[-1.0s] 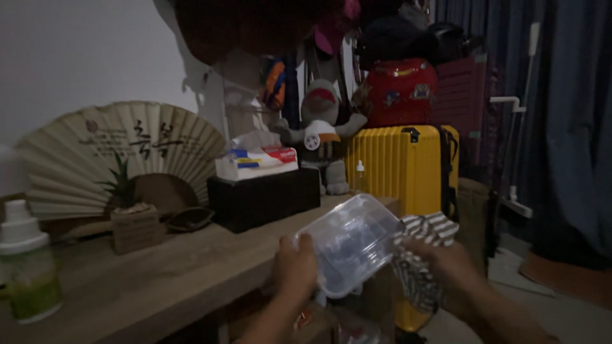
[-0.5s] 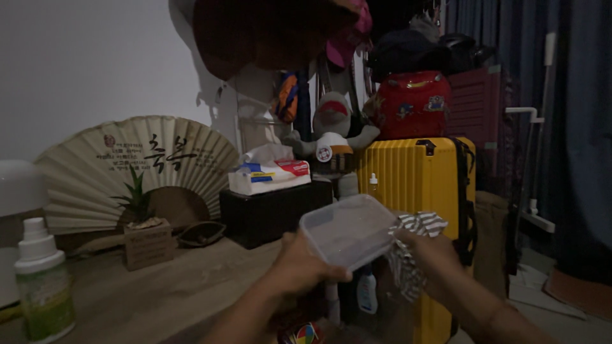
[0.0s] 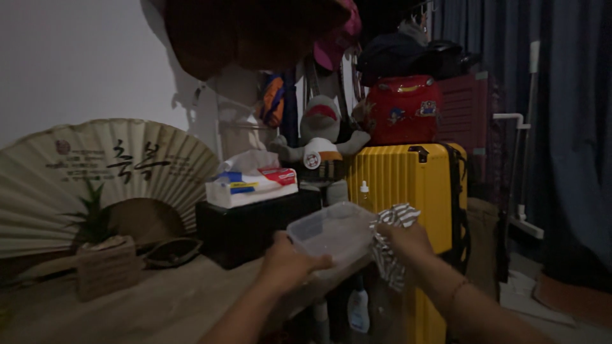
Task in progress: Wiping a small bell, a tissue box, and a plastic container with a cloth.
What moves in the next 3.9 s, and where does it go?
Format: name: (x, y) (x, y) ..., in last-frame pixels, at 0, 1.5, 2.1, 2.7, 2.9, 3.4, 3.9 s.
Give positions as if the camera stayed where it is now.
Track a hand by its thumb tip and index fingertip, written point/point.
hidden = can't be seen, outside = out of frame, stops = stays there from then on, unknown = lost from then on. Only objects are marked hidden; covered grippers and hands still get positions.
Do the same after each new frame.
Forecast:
clear plastic container: (335, 236) (354, 214) (352, 230) stops
striped cloth: (392, 241) (387, 234) (368, 221) (286, 241) (257, 258) (185, 290) (128, 279)
left hand: (329, 261)/(293, 237) (358, 224)/(341, 228) (322, 220)/(294, 220) (240, 259)/(207, 231) (204, 276)/(164, 264) (84, 327)/(41, 309) outside
right hand: (380, 228)/(386, 231) (379, 226)/(381, 227) (360, 212)/(363, 208) (274, 233)/(279, 235) (244, 249)/(250, 245) (164, 283)/(177, 277) (103, 273)/(116, 264)

